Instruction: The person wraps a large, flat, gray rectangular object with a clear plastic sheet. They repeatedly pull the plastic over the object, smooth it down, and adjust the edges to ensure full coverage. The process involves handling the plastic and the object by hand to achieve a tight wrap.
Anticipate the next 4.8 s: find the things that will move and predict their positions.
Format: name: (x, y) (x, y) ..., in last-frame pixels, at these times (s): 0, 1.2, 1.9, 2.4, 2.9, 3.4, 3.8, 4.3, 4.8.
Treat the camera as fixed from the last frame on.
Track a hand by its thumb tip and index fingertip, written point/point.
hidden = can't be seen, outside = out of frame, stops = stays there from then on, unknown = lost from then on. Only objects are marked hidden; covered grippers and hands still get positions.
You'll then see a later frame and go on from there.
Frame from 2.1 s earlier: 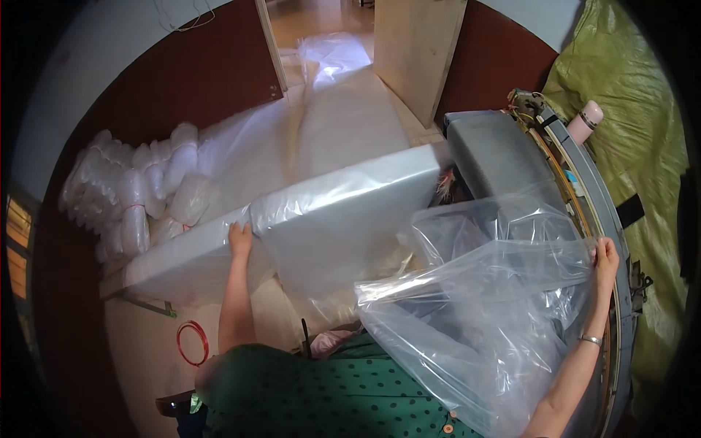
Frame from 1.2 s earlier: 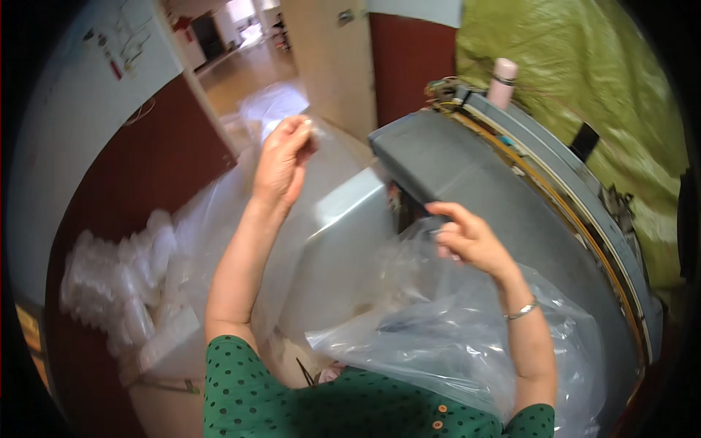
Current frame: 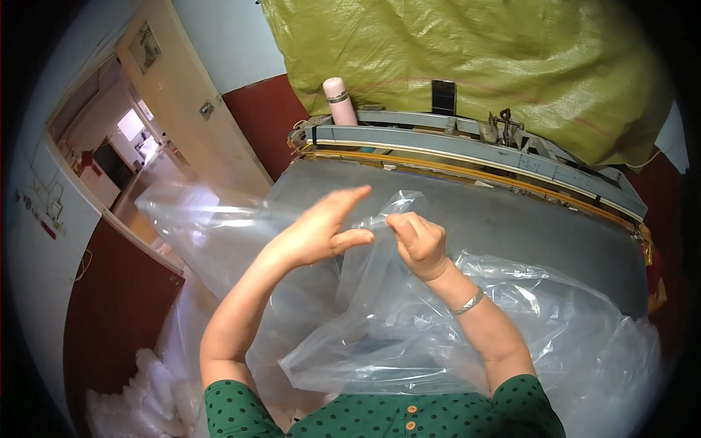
large clear plastic sheet: (296, 263) (341, 279) (366, 294) (449, 330) (439, 270) (430, 265) (457, 276) (468, 296) (483, 305)
left hand: (372, 241)/(367, 189) (371, 203)/(372, 205) (388, 239)/(383, 222) (341, 334)/(339, 327) (200, 131)/(198, 128) (305, 182)/(290, 169) (310, 158)/(301, 154) (457, 355)/(458, 344) (326, 216)/(343, 209)
right hand: (397, 226)/(394, 220) (404, 222)/(398, 219) (432, 209)/(431, 208) (651, 332)/(655, 329) (659, 327)/(663, 324) (648, 293)/(649, 294) (645, 288)/(646, 289) (644, 274)/(643, 281) (644, 276)/(643, 281)

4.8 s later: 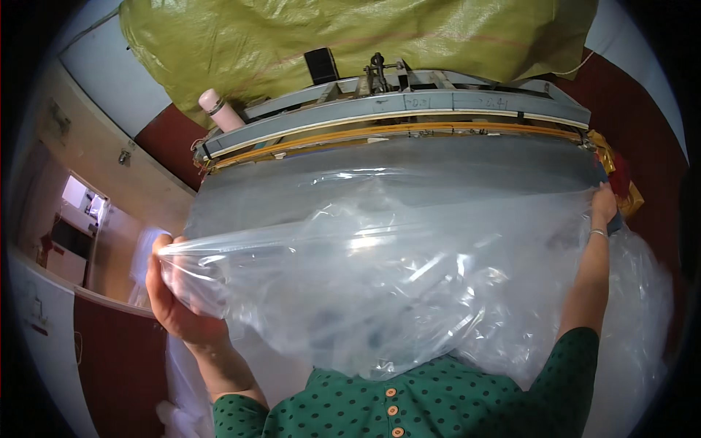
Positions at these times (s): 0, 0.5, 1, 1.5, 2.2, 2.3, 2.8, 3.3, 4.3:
large clear plastic sheet: (389, 274) (384, 267) (370, 273) (372, 274) (373, 261) (373, 259) (380, 257) (393, 261) (400, 222)
left hand: (157, 258)/(171, 246) (191, 280)/(202, 274) (208, 329)/(218, 313) (189, 314)/(193, 308) (215, 245)/(217, 229) (209, 253)/(210, 241) (251, 198)/(246, 196) (263, 193)/(258, 190) (216, 175)/(218, 180)
right hand: (603, 182)/(603, 187) (601, 181)/(602, 186) (599, 180)/(600, 184) (601, 180)/(603, 187) (601, 181)/(605, 183) (602, 185)/(605, 188) (601, 188)/(604, 189) (640, 200)/(636, 196) (567, 134)/(565, 140)

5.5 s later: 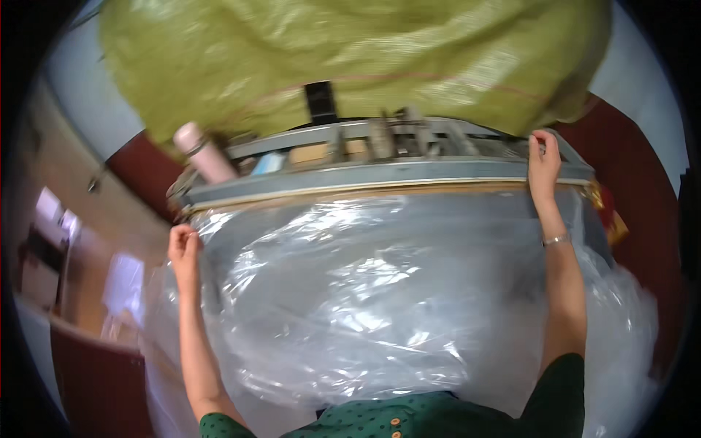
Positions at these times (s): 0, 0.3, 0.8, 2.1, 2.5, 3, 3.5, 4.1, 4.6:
large clear plastic sheet: (372, 296) (334, 318) (383, 313) (433, 317) (395, 347) (401, 327) (395, 324) (392, 325) (402, 319)
left hand: (197, 231)/(195, 231) (166, 269)/(163, 267) (219, 300)/(198, 284) (370, 389)/(364, 377) (150, 340)/(156, 349) (232, 344)/(227, 323) (252, 317)/(246, 308) (227, 270)/(227, 273) (254, 261)/(247, 261)
right hand: (536, 143)/(539, 140) (273, 240)/(281, 220) (528, 236)/(531, 243) (583, 224)/(586, 228) (583, 224)/(585, 230) (583, 224)/(585, 232) (585, 223)/(586, 234) (583, 222)/(583, 231) (599, 227)/(595, 229)

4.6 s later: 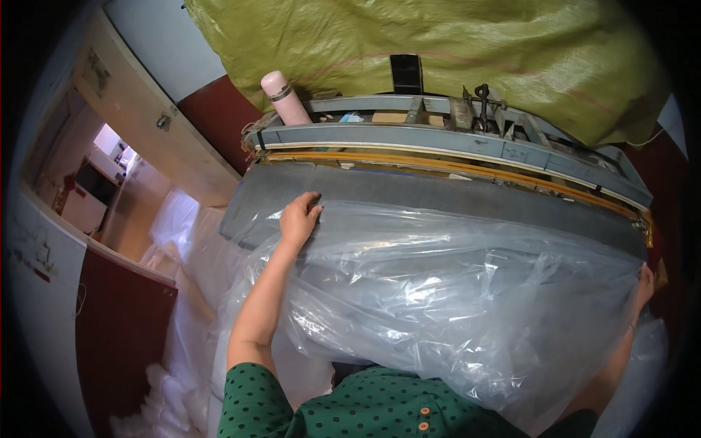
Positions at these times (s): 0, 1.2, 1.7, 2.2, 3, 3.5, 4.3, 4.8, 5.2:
large clear plastic sheet: (449, 296) (467, 264) (463, 264) (451, 267) (454, 275) (453, 270) (460, 260) (454, 260) (440, 269)
left hand: (322, 207)/(315, 206) (293, 154)/(293, 162) (285, 155)/(285, 159) (258, 174)/(255, 172) (269, 184)/(270, 187) (281, 175)/(282, 179) (286, 157)/(283, 162) (286, 157)/(283, 157) (274, 180)/(272, 177)
right hand: (647, 265)/(643, 267) (623, 209)/(622, 215) (627, 217)/(629, 217) (622, 204)/(632, 206) (624, 194)/(627, 200) (615, 213)/(616, 220) (616, 207)/(618, 212) (619, 209)/(620, 210) (636, 224)/(640, 218)

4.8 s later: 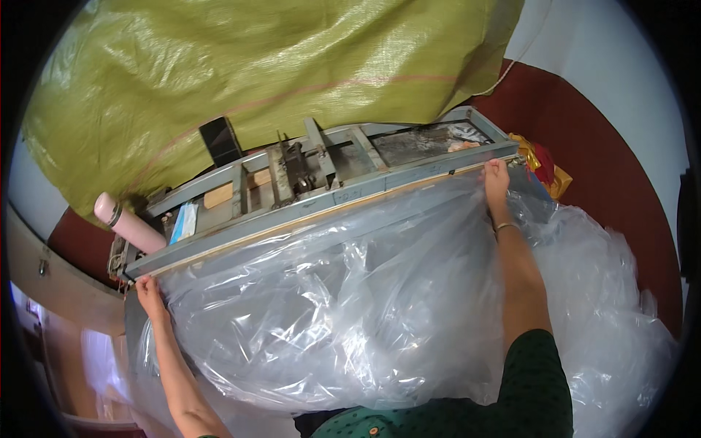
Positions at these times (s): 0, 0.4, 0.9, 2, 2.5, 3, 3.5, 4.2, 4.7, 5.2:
large clear plastic sheet: (340, 307) (327, 329) (278, 379) (398, 342) (368, 324) (368, 322) (387, 335) (386, 322) (412, 326) (415, 320)
left hand: (150, 276)/(148, 278) (147, 315)/(145, 313) (134, 367)/(131, 363) (293, 393)/(286, 389) (203, 335)/(176, 311) (141, 256)/(133, 256) (192, 357)/(185, 352) (228, 316)/(214, 298) (185, 288)/(179, 281) (336, 386)/(328, 378)
right hand: (486, 163)/(488, 162) (511, 167)/(513, 160) (191, 324)/(193, 308) (555, 219)/(559, 221) (486, 181)/(493, 184) (506, 196)/(513, 198) (546, 202)/(551, 202) (537, 196)/(541, 199) stops

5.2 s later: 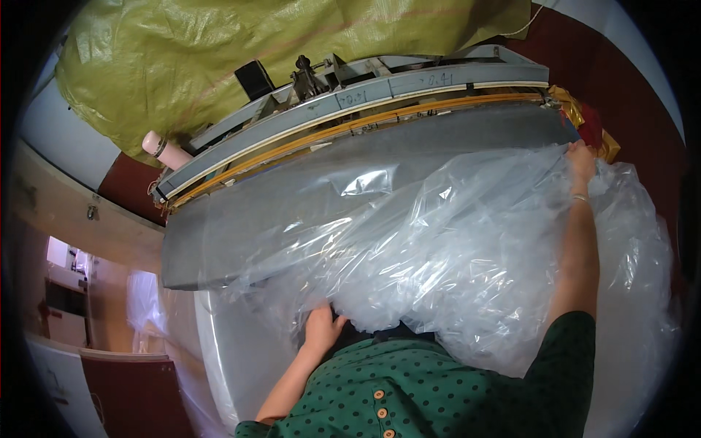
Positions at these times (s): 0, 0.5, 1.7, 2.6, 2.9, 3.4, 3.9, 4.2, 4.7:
large clear plastic sheet: (427, 252) (389, 263) (386, 250) (384, 237) (387, 253) (389, 255) (408, 217) (397, 190) (385, 214)
left hand: (339, 312)/(333, 302) (168, 323)/(167, 262) (251, 246)/(244, 223) (231, 192)/(230, 193) (240, 210)/(236, 212) (241, 206)/(236, 204) (168, 200)/(173, 203) (141, 204)/(142, 208) (185, 211)/(186, 215)
right hand: (572, 143)/(576, 146) (571, 142)/(574, 146) (587, 160)/(591, 167) (598, 172)/(601, 182) (608, 203)/(607, 211) (622, 204)/(617, 209) (602, 120)/(600, 123) (593, 77)/(594, 85) (549, 116)/(552, 120)

